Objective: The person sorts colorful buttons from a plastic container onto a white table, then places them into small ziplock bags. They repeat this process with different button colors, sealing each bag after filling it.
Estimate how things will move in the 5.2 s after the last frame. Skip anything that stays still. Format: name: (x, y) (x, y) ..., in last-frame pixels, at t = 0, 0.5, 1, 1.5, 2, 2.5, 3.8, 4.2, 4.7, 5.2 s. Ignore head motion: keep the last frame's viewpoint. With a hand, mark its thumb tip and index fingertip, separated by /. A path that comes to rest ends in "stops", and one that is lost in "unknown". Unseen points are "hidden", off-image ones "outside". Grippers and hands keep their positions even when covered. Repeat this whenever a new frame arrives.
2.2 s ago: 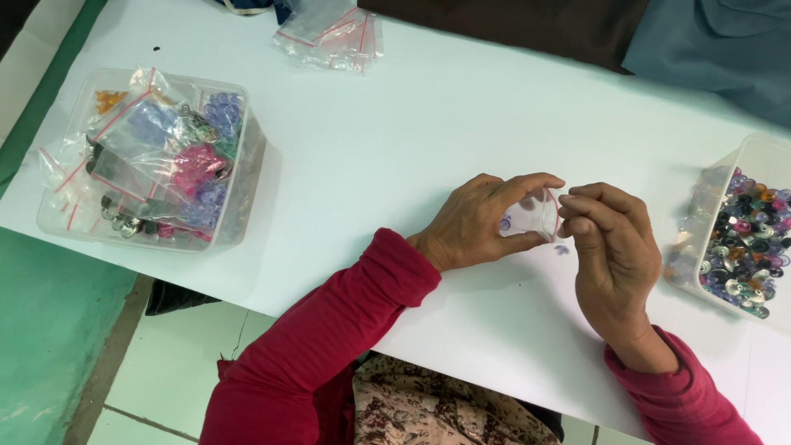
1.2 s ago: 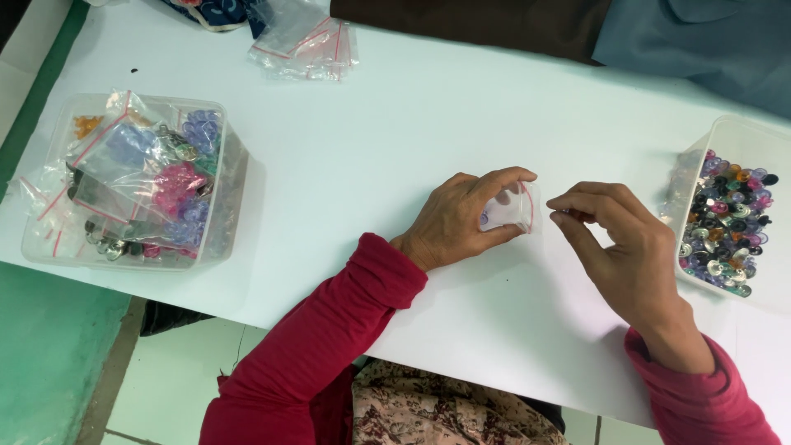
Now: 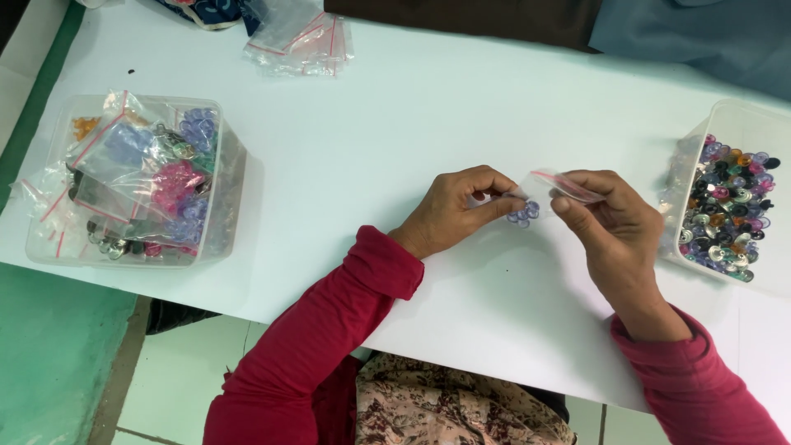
ziplock bag with purple buttons: (544, 195) (548, 196) (560, 189) (543, 181) (539, 183) (551, 191) (524, 192) (522, 200) (521, 199) (522, 215)
left hand: (520, 205)/(520, 196) (528, 231)/(534, 176) (530, 220)/(531, 185) (525, 208)/(515, 194) (524, 198)/(517, 196) (531, 220)/(524, 213) (528, 201)/(523, 193) (521, 199)/(514, 195) (522, 194)/(521, 170) (530, 209)/(526, 205)
right hand: (557, 198)/(561, 181) (540, 200)/(541, 191) (535, 201)/(535, 204) (547, 188)/(542, 194) (536, 198)/(533, 200) (535, 199)/(535, 199) (520, 210)/(525, 216) (525, 210)/(526, 210) (541, 201)/(542, 200) (542, 208)/(539, 202)

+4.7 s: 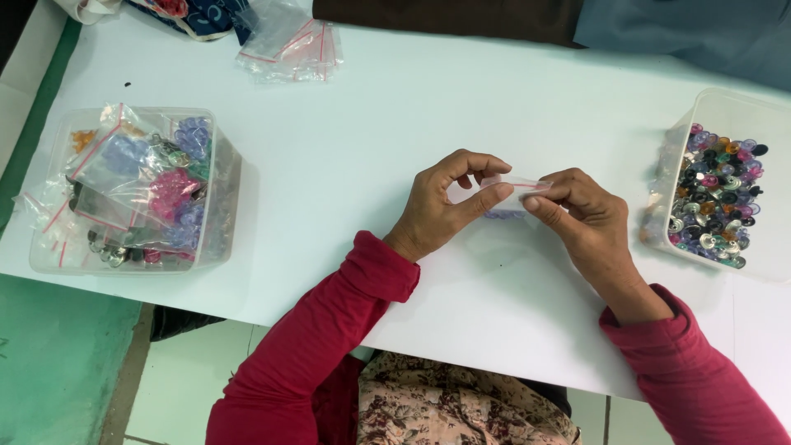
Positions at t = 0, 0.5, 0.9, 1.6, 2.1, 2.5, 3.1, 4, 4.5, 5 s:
ziplock bag with purple buttons: (509, 198) (510, 214) (507, 211) (505, 206) (364, 215) (125, 184) (103, 210) (129, 196) stops
left hand: (508, 193)/(506, 170) (517, 208)/(512, 204) (515, 205)/(512, 202) (485, 170)/(483, 172) (284, 236)/(274, 242) (38, 252)/(8, 252) (85, 232)/(54, 203) (669, 252)/(645, 261) (669, 184)/(666, 209) (656, 216)/(660, 214)
right hand: (529, 200)/(530, 199) (529, 207)/(526, 201) (518, 217)/(520, 200) (486, 236)/(484, 229) (379, 224)/(374, 185) (110, 183)/(76, 142) (94, 193)/(66, 157) (773, 270)/(703, 266) (752, 219)/(705, 210) (715, 240)/(700, 232)

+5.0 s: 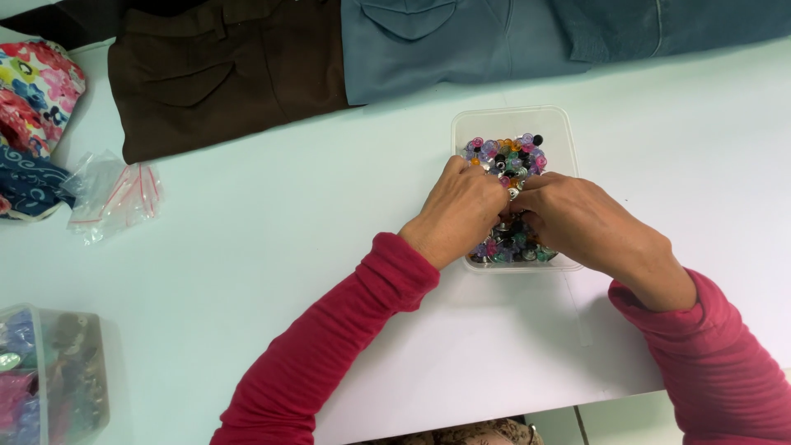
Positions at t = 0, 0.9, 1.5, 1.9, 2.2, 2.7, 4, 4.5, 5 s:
left hand: (489, 213)/(489, 212) (487, 218)/(483, 213) (362, 274)/(361, 268) (403, 222)/(404, 214) (488, 163)/(486, 174) (485, 160)/(489, 170) (368, 256)/(362, 245) (467, 179)/(482, 199) (469, 198)/(471, 200)
right hand: (531, 222)/(521, 218) (506, 217)/(492, 214) (392, 278)/(386, 273) (445, 215)/(437, 207) (518, 177)/(515, 164) (523, 181)/(518, 176) (398, 253)/(397, 245) (516, 163)/(513, 176) (523, 192)/(517, 189)

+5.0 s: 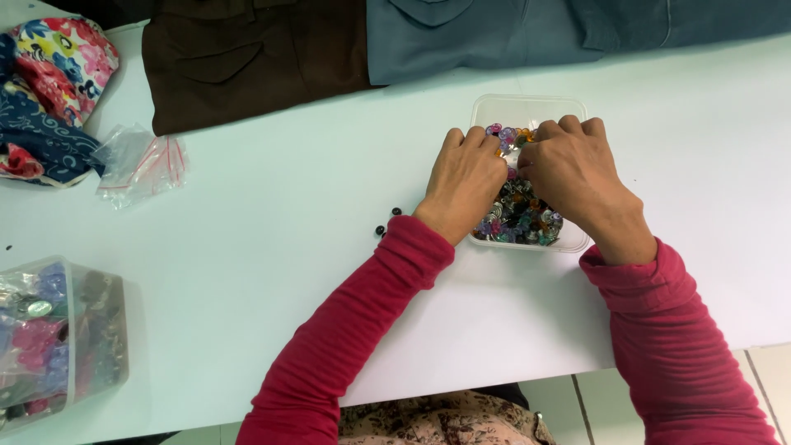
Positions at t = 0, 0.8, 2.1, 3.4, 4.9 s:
left hand: (484, 176)/(486, 177) (390, 240)/(384, 230) (485, 160)/(497, 171) (495, 172)/(497, 188) (484, 197)/(495, 216)
right hand: (536, 172)/(530, 169) (410, 238)/(418, 238) (519, 171)/(532, 171) (534, 209)/(520, 211) (535, 197)/(527, 197)

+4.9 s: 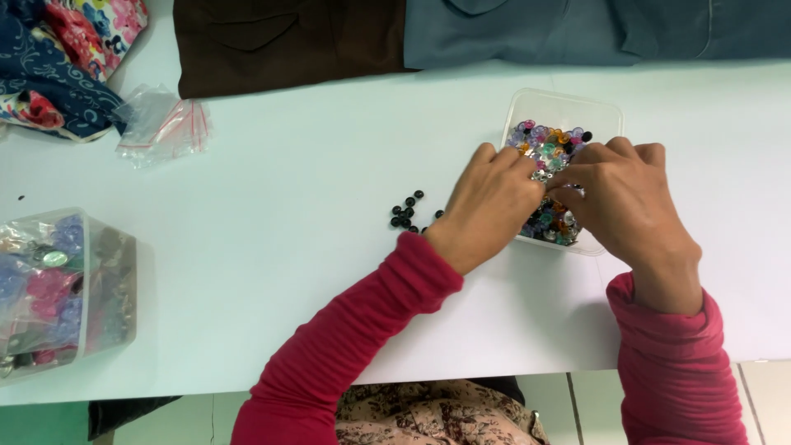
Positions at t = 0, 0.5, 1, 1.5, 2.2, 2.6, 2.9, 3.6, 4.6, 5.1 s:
clear ziplock bag with red seal: hidden hidden hidden hidden hidden hidden (134, 137) (345, 172) (366, 222) (358, 232)
left hand: (511, 188)/(520, 207) (518, 193)/(524, 211) (486, 188)/(477, 202) (387, 213)/(385, 221) (150, 162)/(107, 146) (125, 175)/(80, 156) (134, 166)/(80, 138) (344, 180)/(338, 175) (385, 232)/(365, 205) (384, 244)/(374, 201)
right hand: (561, 192)/(553, 192) (580, 197)/(581, 216) (505, 186)/(512, 180) (418, 220)/(424, 209) (141, 137)/(129, 120) (143, 145)/(156, 141) (133, 124)/(144, 125) (383, 187)/(366, 166) (383, 231)/(383, 232) (374, 248)/(368, 226)

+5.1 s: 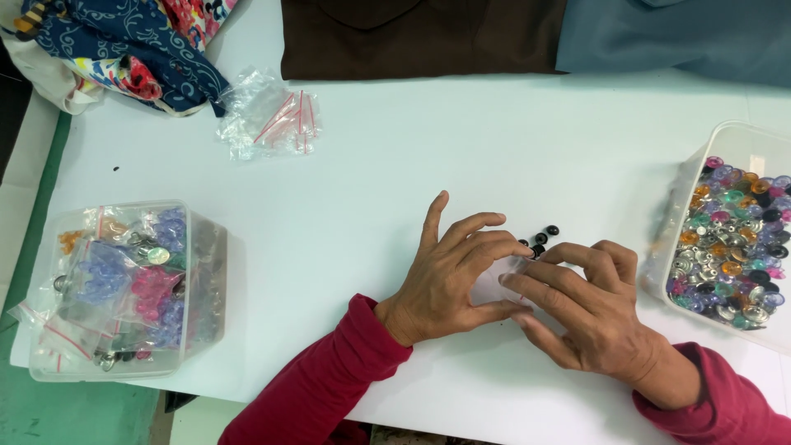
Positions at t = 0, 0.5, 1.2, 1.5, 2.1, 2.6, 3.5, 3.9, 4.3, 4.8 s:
clear ziplock bag with red seal: (497, 284) (497, 267) (490, 260) (495, 260) (486, 253) (499, 263) (500, 265) (476, 246) (492, 261) (497, 269)
left hand: (531, 307)/(523, 251) (530, 300)/(514, 241) (526, 292)/(508, 232) (526, 300)/(513, 228) (522, 281)/(502, 223) (530, 305)/(521, 231) (531, 302)/(519, 237) (513, 281)/(491, 215) (524, 294)/(508, 235) (527, 304)/(517, 241)
right hand: (520, 311)/(510, 279) (568, 241)/(545, 216) (550, 241)/(539, 224) (551, 263)/(535, 249) (566, 254)/(553, 239) (554, 263)/(540, 242) (552, 267)/(537, 250) (550, 265)/(536, 253) (540, 273)/(531, 263) (543, 285)/(527, 266)

